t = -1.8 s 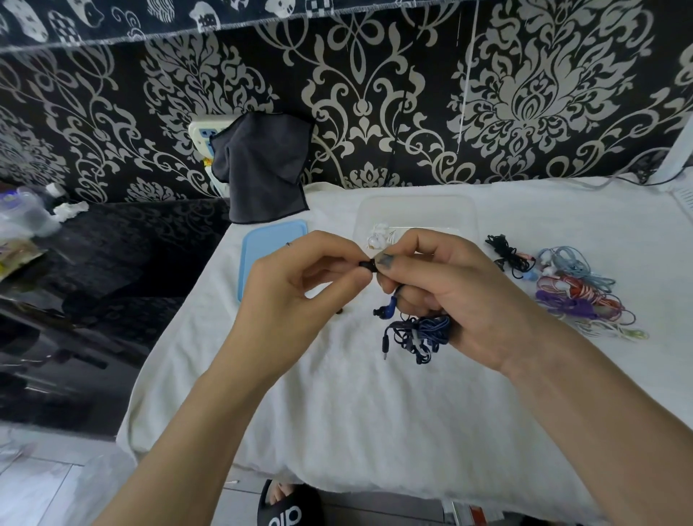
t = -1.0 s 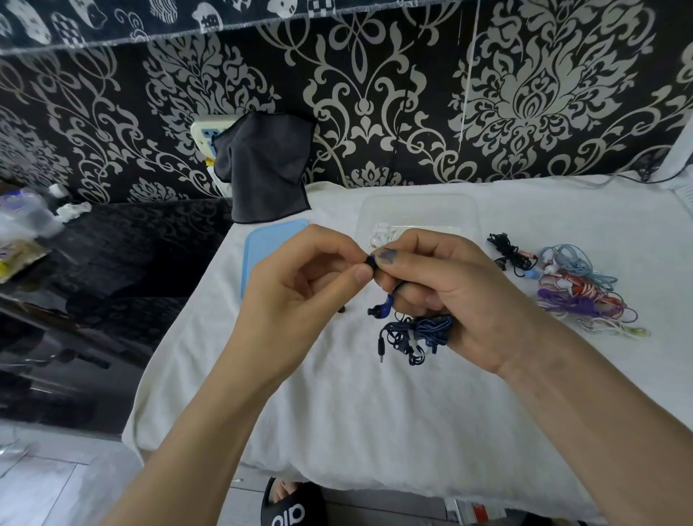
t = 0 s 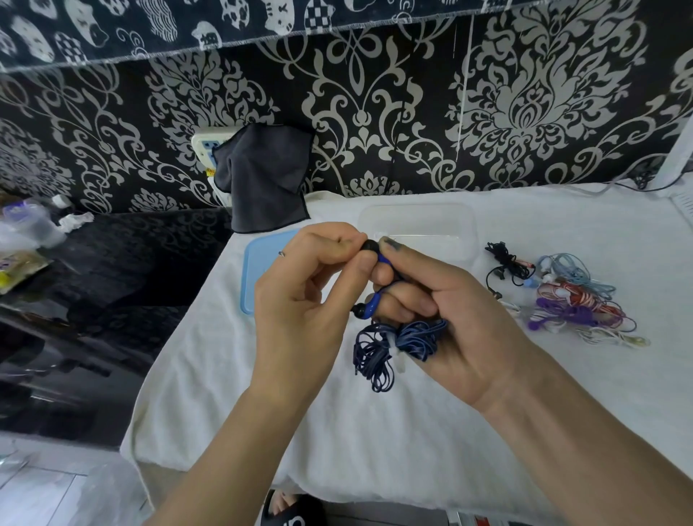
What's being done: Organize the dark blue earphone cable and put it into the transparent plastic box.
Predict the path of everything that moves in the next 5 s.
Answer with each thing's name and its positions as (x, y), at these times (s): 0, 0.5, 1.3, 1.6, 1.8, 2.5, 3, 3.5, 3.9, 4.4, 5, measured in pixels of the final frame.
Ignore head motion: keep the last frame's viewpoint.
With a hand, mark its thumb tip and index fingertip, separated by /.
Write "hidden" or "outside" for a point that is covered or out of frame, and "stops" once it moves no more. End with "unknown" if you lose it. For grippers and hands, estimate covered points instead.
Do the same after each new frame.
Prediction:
dark blue earphones: (396, 339) (395, 341) (393, 346) (393, 339) (386, 342) (384, 341) (381, 345) (380, 347) (391, 329) (393, 318) (389, 339)
left hand: (366, 256)/(365, 244) (366, 256)/(361, 242) (362, 248)/(353, 257) (362, 253)/(360, 273) (362, 248)/(363, 255) (365, 248)/(365, 238) (366, 251)/(365, 239) (359, 259)/(358, 244) (338, 267)/(344, 279) (363, 291)/(363, 299) (320, 281)/(329, 281)
right hand: (382, 242)/(383, 267) (380, 242)/(389, 269) (382, 242)/(368, 249) (384, 238)/(378, 254) (380, 236)/(392, 265) (381, 230)/(367, 232) (384, 232)/(393, 255) (370, 242)/(389, 283) (384, 240)/(384, 254) (387, 248)/(376, 252) (358, 279)/(353, 276)

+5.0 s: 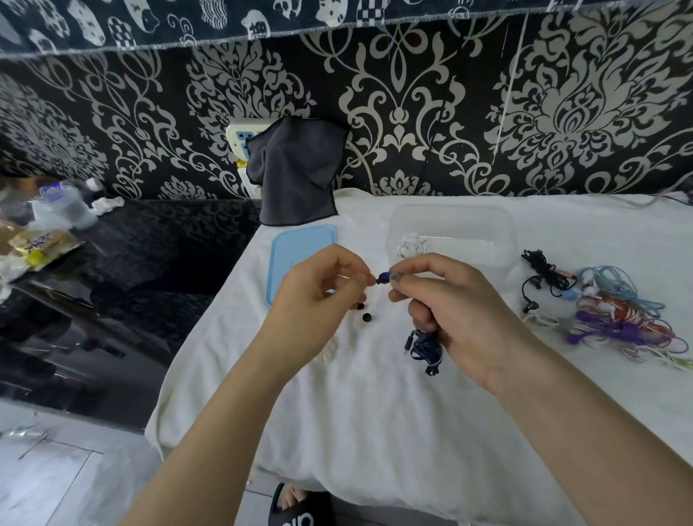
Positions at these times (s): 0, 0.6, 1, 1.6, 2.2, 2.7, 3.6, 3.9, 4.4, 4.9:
dark blue earphones: (424, 343) (421, 347) (425, 343) (432, 333) (441, 333) (435, 340) (433, 346) (433, 345) (419, 349) (417, 349)
black ear tip: hidden hidden hidden (381, 276) (390, 271) (393, 271) (392, 269) (395, 266) (393, 258) (392, 256)
left hand: (355, 278)/(365, 279) (309, 327)/(317, 329) (338, 289)/(339, 293) (375, 288)/(383, 277) (385, 281)/(396, 271) (386, 280)/(397, 264) (385, 272)/(394, 267) (393, 268)/(386, 261) (387, 267)/(389, 266) (382, 257)/(391, 266)
right hand: (395, 278)/(390, 276) (387, 283)/(378, 278) (393, 280)/(387, 276) (399, 270)/(390, 266) (408, 267)/(406, 265) (403, 273)/(405, 269) (404, 274)/(404, 272) (404, 269)/(405, 269) (403, 264)/(399, 265) (401, 259)/(400, 263)

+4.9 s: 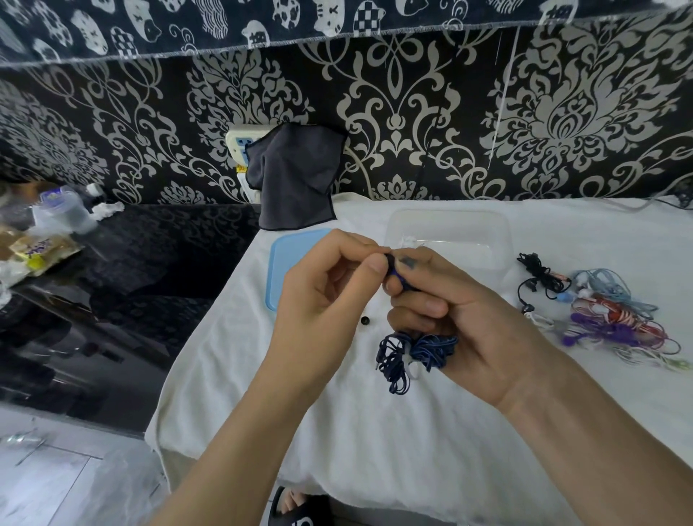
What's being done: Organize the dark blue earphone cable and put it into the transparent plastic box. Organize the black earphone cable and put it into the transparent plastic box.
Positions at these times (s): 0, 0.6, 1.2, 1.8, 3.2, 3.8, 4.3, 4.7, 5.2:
dark blue earphones: (414, 351) (416, 352) (421, 349) (424, 352) (429, 241) (425, 252) stops
black ear tip: (389, 260) (385, 270) (394, 264) (399, 257) (410, 205) hidden hidden hidden hidden
left hand: (378, 261)/(387, 270) (381, 272)/(375, 270) (389, 257)/(392, 264) (396, 269)/(396, 252) (391, 236)/(399, 219) (405, 257)/(395, 225) (407, 274)/(397, 246) (428, 330)/(416, 317) (369, 320)/(357, 298)
right hand: (397, 263)/(396, 267) (394, 272)/(390, 269) (406, 264)/(401, 259) (410, 254)/(398, 252) (426, 205)/(408, 200) (453, 226)/(447, 233) (547, 221)/(534, 211) (552, 280)/(534, 278) (547, 284)/(525, 280)

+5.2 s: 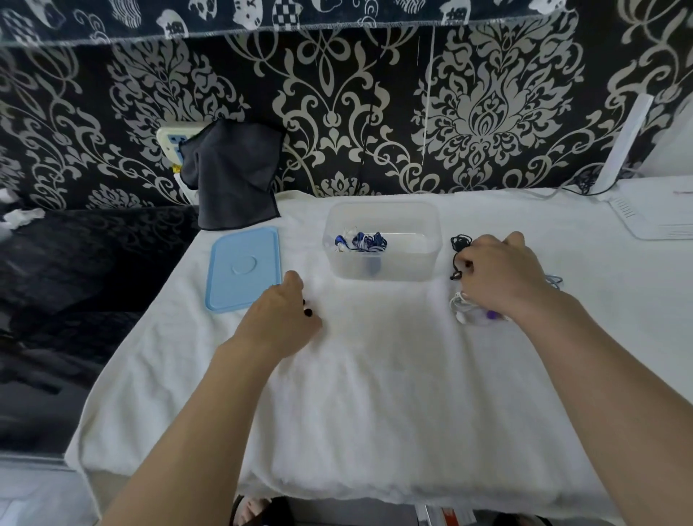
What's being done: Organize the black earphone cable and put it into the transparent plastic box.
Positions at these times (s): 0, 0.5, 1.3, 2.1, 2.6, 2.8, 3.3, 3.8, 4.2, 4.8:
black earphones: (461, 252) (451, 252) (391, 320) (367, 299) (377, 319) (350, 306) (351, 289) (348, 272) stops
black ear tip: (307, 312) (306, 310) (333, 310) (336, 292) (338, 280) (339, 275) (343, 267) (342, 259) stops
left hand: (312, 312)/(299, 291) (305, 310)/(306, 308) (328, 311)/(335, 308) (326, 314)/(332, 317) (325, 290)/(335, 290) (331, 282)/(339, 277) (337, 281)/(342, 270) (333, 277)/(342, 263) (330, 276)/(341, 262) (330, 274)/(342, 256)
right hand: (474, 265)/(456, 263) (460, 257)/(455, 257) (397, 319)/(389, 317) (371, 300)/(371, 294) (356, 290)/(359, 281) (355, 280)/(357, 270) (360, 266)/(352, 261) (357, 268)/(351, 256) (359, 265)/(349, 252) (355, 263)/(362, 256)

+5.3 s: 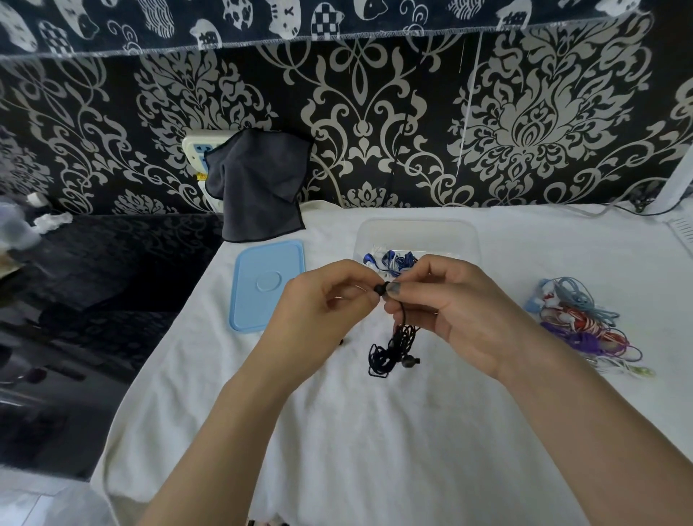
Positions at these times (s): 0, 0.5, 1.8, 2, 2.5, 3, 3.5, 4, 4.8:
black earphones: (393, 348) (409, 337) (408, 334) (404, 334) (405, 332) (393, 338) (390, 341) (383, 350) (392, 337)
black ear tip: (380, 290) (372, 283) (377, 273) (377, 270) (381, 270) (384, 265) (381, 270) (374, 269) (391, 258)
left hand: (371, 297)/(383, 289) (365, 294)/(375, 284) (367, 284)/(368, 279) (364, 274)/(366, 273) (372, 274)/(371, 275) (375, 263)/(375, 267) (368, 275)/(370, 279) (370, 274)/(368, 273) (350, 306)/(378, 303)
right hand: (391, 292)/(395, 291) (385, 288)/(379, 285) (388, 278)/(388, 277) (387, 274)/(390, 278) (389, 273)/(394, 279) (386, 269)/(383, 268) (384, 272)/(371, 267) (382, 268)/(365, 262) (397, 269)/(385, 258)

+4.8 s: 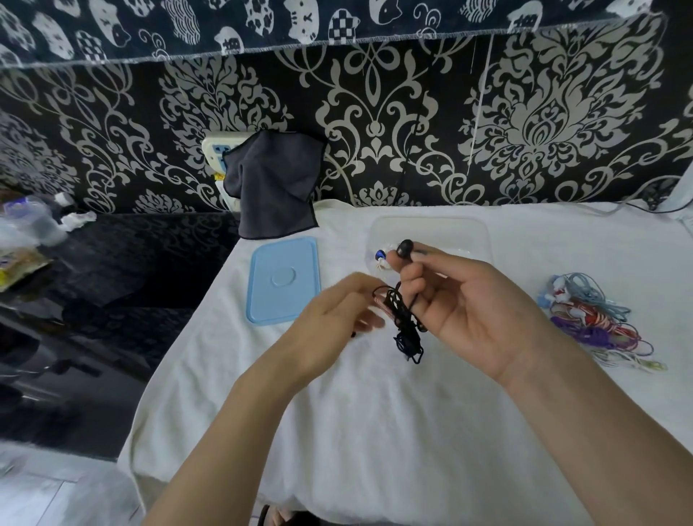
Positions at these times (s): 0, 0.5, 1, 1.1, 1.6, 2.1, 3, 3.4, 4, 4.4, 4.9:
black earphones: (405, 325) (401, 314) (376, 304) (377, 304) (382, 295) (402, 301) (414, 314) (412, 308) (413, 303) stops
black ear tip: (404, 249) (411, 241) (433, 310) (433, 328) (414, 334) hidden hidden hidden hidden hidden hidden
black ear tip: (353, 334) (353, 334) (353, 334) (353, 334) (353, 334) (359, 318) (372, 286) (381, 265) (389, 261) (394, 262) (393, 265)
left hand: (364, 297)/(391, 295) (396, 301)/(408, 307) (366, 293)/(376, 290) (368, 292)/(375, 286) (378, 288)/(376, 276) (351, 302)/(366, 304) (370, 290)/(369, 285) (370, 275)/(376, 265) (383, 273)/(379, 261) (381, 270)/(386, 264) (384, 276)/(390, 265)
right hand: (411, 260)/(399, 251) (415, 251)/(407, 237) (419, 263)/(416, 274) (413, 271)/(409, 283) (396, 279)/(391, 274) (401, 275)/(398, 267) (405, 278)/(397, 273) (408, 269)/(400, 264) (406, 262)/(404, 259) (410, 259)/(408, 261) (404, 261)/(406, 269)

